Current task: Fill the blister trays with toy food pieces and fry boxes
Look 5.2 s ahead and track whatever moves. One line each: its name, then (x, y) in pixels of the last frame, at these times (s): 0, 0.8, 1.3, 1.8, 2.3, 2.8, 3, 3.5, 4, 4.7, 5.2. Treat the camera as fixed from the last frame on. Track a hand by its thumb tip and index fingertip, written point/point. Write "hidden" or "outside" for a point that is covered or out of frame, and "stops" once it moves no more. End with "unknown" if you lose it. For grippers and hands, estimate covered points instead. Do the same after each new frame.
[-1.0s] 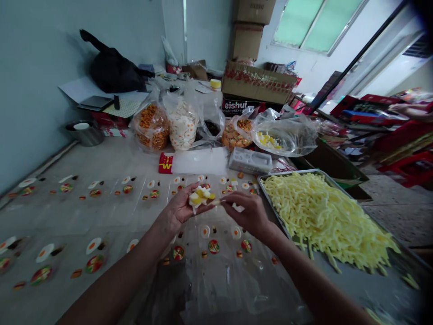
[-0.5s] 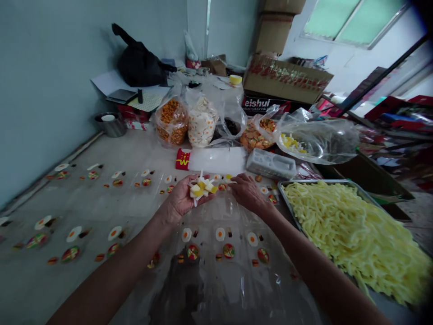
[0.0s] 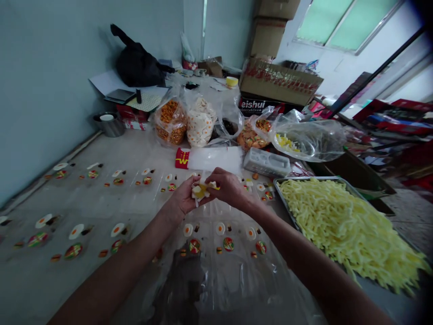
bunch of yellow and white toy popsicles: (200, 191) (176, 181) (179, 182) (185, 178) (166, 191) (132, 190) (129, 195) (137, 194) (166, 183) (145, 193) (124, 202)
left hand: (202, 179)/(208, 179) (174, 170)/(182, 169) (176, 171)/(184, 169) (181, 167)/(190, 164) (162, 179)/(166, 176) (126, 180)/(136, 175) (125, 184)/(136, 179) (135, 180)/(143, 174) (163, 176)/(171, 172) unknown
right hand: (210, 188)/(205, 185) (207, 185)/(204, 184) (210, 179)/(203, 177) (191, 169)/(197, 166) (180, 178)/(188, 177) (176, 188)/(178, 191) (186, 186)/(187, 188) (213, 190)/(212, 192) (290, 145)/(292, 147) (161, 201)/(163, 194) (157, 176)/(156, 179)

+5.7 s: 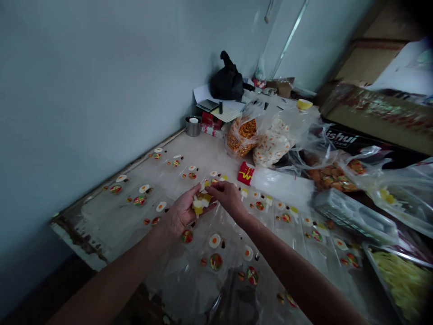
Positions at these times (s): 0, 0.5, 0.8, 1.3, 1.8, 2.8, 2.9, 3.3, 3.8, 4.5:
bunch of yellow and white toy popsicles: (202, 201) (184, 195) (179, 188) (175, 190) (155, 186) (148, 173) (137, 175) (124, 175) (127, 192) (53, 229)
yellow and white toy popsicle: hidden hidden hidden hidden hidden (157, 171) (163, 157) stops
left hand: (202, 185)/(209, 185) (181, 176)/(190, 177) (173, 170)/(183, 172) (172, 175)/(181, 175) (150, 172)/(158, 169) (138, 165)/(142, 161) (130, 166)/(132, 163) (102, 165)/(117, 162) (109, 178)/(128, 173) (16, 223)/(44, 207)
right hand: (207, 187)/(208, 191) (206, 169)/(206, 171) (204, 171)/(205, 171) (180, 191)/(181, 185) (184, 158)/(189, 157) (159, 172)/(163, 170) (164, 159)/(167, 157) (169, 160)/(168, 162) (132, 182)/(129, 184) (132, 182)/(135, 181)

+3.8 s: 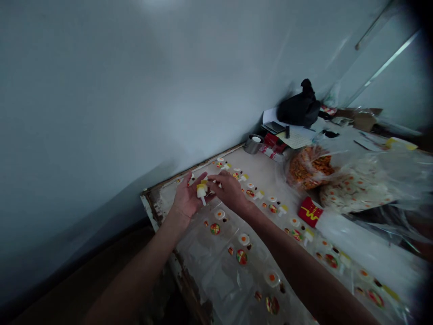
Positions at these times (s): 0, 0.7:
bunch of yellow and white toy popsicles: (202, 190) (153, 201)
left hand: (192, 174)/(207, 174) (139, 188)/(153, 182)

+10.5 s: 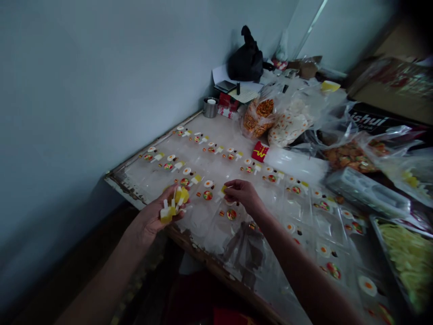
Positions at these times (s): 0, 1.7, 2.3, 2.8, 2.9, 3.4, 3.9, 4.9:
bunch of yellow and white toy popsicles: (174, 204) (216, 192) (238, 203) (256, 192) (257, 193) (278, 205) (289, 209) (325, 218)
left hand: (177, 187)/(186, 189) (219, 178)/(225, 177) (243, 184)/(247, 185) (255, 181)/(259, 182) (255, 182)/(259, 183) (274, 192)/(283, 194) (291, 198)/(294, 199) (322, 199)/(344, 210)
right hand: (222, 189)/(225, 186) (248, 205)/(252, 204) (245, 202)/(242, 200) (281, 209)/(288, 210) (291, 219)/(296, 222) (298, 224)/(302, 219) (343, 239)/(337, 237) (335, 230)/(336, 224)

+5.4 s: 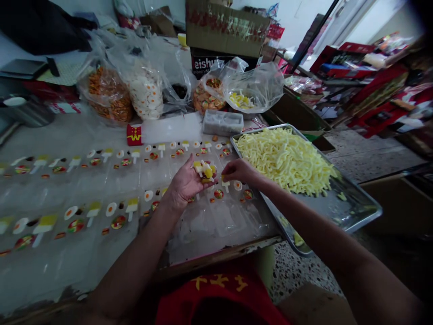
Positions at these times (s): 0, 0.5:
bunch of yellow and white toy popsicles: (205, 170) (223, 181)
left hand: (193, 156)/(209, 163) (227, 179)/(228, 174)
right hand: (223, 182)/(223, 177) (219, 172)/(220, 173)

